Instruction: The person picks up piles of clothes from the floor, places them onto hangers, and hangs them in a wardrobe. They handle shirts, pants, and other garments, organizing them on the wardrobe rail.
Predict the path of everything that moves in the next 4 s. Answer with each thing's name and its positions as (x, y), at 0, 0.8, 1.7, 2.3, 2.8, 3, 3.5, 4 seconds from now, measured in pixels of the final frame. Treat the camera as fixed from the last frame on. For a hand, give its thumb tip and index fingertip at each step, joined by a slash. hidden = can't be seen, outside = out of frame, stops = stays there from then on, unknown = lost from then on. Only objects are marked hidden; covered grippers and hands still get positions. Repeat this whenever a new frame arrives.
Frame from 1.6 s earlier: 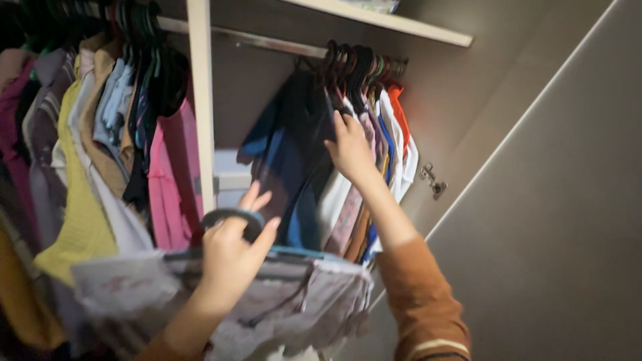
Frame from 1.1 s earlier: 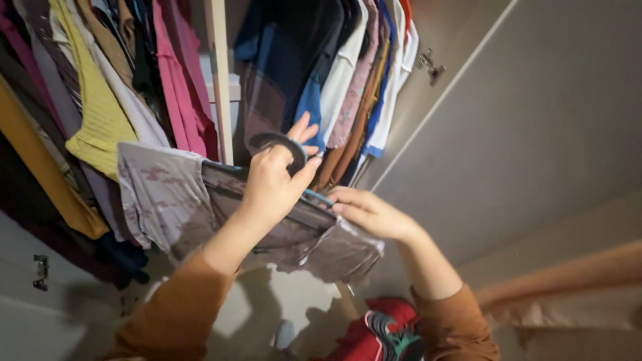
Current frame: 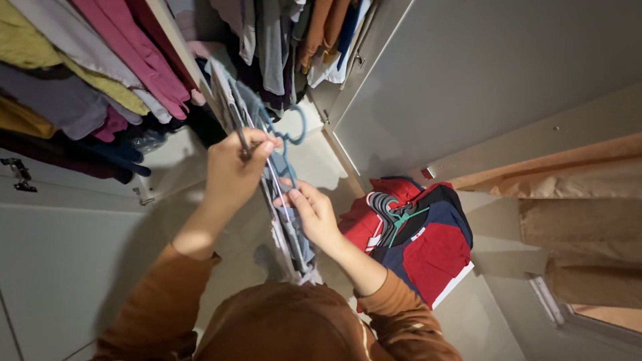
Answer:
mauve shirt with pale floral sleeves on a black hanger: (263, 196) (243, 175) outside outside outside outside outside hidden
gray and blue shirts on hangers: (286, 206) (263, 172) outside outside outside stops
left hand: (266, 143)/(269, 142) (245, 91)/(249, 85) outside outside outside outside outside outside
right hand: (294, 193)/(282, 184) (251, 162)/(249, 148) outside outside outside outside outside outside

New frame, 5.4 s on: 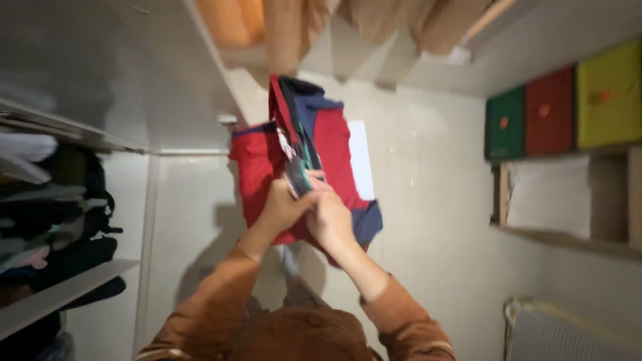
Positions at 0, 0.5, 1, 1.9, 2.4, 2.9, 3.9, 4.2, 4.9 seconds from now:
bunch of shirts with a red white-collared polo: (276, 186) (158, 257) hidden hidden hidden hidden hidden hidden hidden
black shirt on a black hanger: (301, 115) hidden hidden hidden outside outside outside outside hidden
maroon shirt on a black hanger: (283, 110) (88, 41) hidden hidden hidden hidden hidden hidden hidden
left hand: (319, 192)/(317, 181) (285, 156)/(253, 166) unknown
right hand: (311, 207)/(304, 192) (293, 194)/(288, 161) outside unknown

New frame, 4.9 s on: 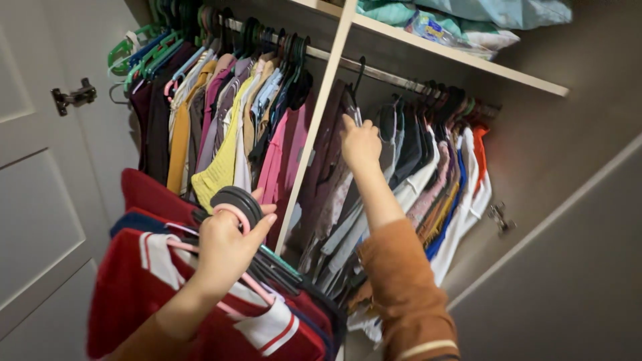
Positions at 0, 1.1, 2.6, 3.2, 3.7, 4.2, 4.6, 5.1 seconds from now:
mauve shirt with pale floral sleeves on a black hanger: (329, 170) (380, 137) stops
bunch of shirts with a red white-collared polo: (206, 306) (268, 294) (287, 290) (299, 182) (318, 205) (304, 288) (287, 334) (283, 305)
maroon and navy shirt on a green hanger: hidden (329, 263) (386, 258) (356, 155) (323, 169) stops
black shirt on a black hanger: (316, 306) (352, 281) (372, 300) (368, 194) (383, 203) (391, 269) (362, 288) (380, 272)
maroon shirt on a black hanger: (160, 199) (221, 210) (266, 180) (285, 130) (282, 132) (256, 181) (368, 355) (361, 328)
navy shirt on a lilac hanger: (140, 223) (211, 230) (256, 199) (278, 146) (274, 149) (250, 200) outside (362, 353)
left hand: (270, 215)/(263, 198) (319, 229)/(315, 217) (336, 209)/(330, 182) (348, 144)/(342, 139) (352, 153)/(342, 138) (345, 202)/(340, 184) (310, 252)/(309, 225) (324, 236)/(322, 206)
right hand: (345, 134)/(348, 117) (332, 263)/(325, 267) (410, 219)/(404, 196) (350, 95)/(353, 87) (352, 107)/(352, 98) (361, 242)/(352, 238) (396, 278)/(389, 274) (402, 233)/(392, 224)

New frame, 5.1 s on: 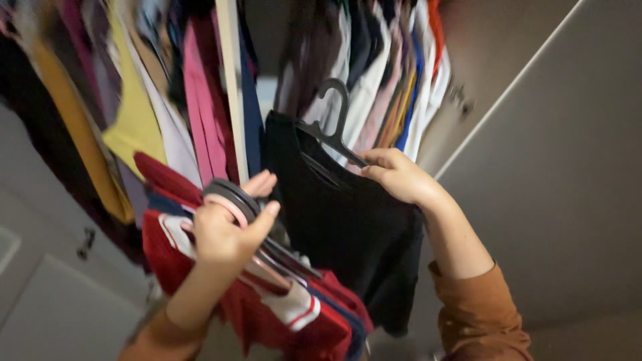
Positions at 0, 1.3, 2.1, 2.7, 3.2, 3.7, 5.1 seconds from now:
bunch of shirts with a red white-collared polo: (246, 296) (252, 164) (240, 355) (240, 325) (213, 167) (244, 146) (231, 345)
black shirt on a black hanger: (346, 226) (264, 92) stops
maroon shirt on a black hanger: (336, 291) (158, 80) (295, 255) (352, 226) (307, 103) (278, 105) (269, 21)
navy shirt on a lilac hanger: (341, 316) (163, 107) outside (333, 335) (165, 112) (182, 100) outside
left hand: (275, 204)/(263, 171) (270, 93)/(248, 65) (267, 249)/(255, 212) (287, 214)/(270, 170) (275, 113)/(254, 86) (278, 96)/(263, 94) (221, 274)/(227, 224)
right hand: (364, 170)/(353, 161) (277, 20)/(279, 16) (341, 224)/(336, 229) (386, 142)/(371, 126) outside/(316, 1) (254, 1)/outside (347, 218)/(343, 220)

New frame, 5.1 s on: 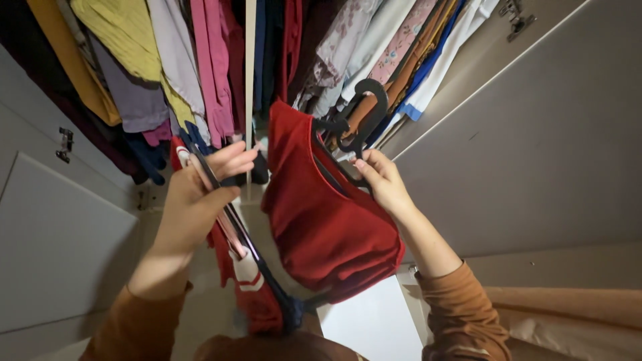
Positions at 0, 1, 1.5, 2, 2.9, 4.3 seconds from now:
bunch of shirts with a red white-collared polo: (236, 261) (188, 19) (225, 35) (263, 149) (247, 275) (172, 81)
red shirt on a black hanger: (326, 216) outside outside outside outside (286, 5)
navy shirt on a lilac hanger: (276, 291) (218, 65) outside (178, 65) (315, 209) (180, 43)
left hand: (230, 196)/(239, 147) outside outside (301, 83)/(289, 81) (232, 230)/(248, 182) (218, 5)/(206, 5)
right hand: (359, 161)/(354, 162) outside outside (290, 118)/(279, 114) (368, 167)/(367, 172) outside

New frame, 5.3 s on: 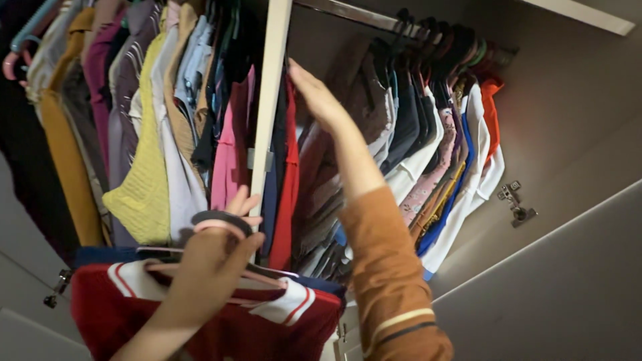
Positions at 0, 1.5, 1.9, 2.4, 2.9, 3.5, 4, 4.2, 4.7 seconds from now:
gray and blue shirts on hangers: (376, 160) (346, 170) (368, 81) (368, 81) (368, 81) (368, 81) (368, 81) (368, 81) hidden
bunch of shirts with a red white-collared polo: (211, 321) (279, 295) (272, 339) outside outside (274, 331) (303, 260) (322, 290) outside
red shirt on a black hanger: (287, 191) (279, 147) stops
navy shirt on a lilac hanger: (216, 263) (273, 244) (279, 287) outside outside (347, 177) (353, 156) (355, 160) (339, 167)
left hand: (258, 237)/(249, 218) (336, 220)/(322, 215) (336, 273)/(333, 240) outside/(341, 330) outside (318, 187)/(324, 179) (319, 164)/(331, 153) (332, 181)/(349, 164) (378, 277)/(401, 247)
right hand: (292, 73)/(291, 56) (390, 117)/(384, 102) (353, 313)/(351, 312) outside outside (373, 102)/(374, 102) (402, 82)/(402, 82) (387, 109)/(406, 93) (373, 303)/(365, 300)

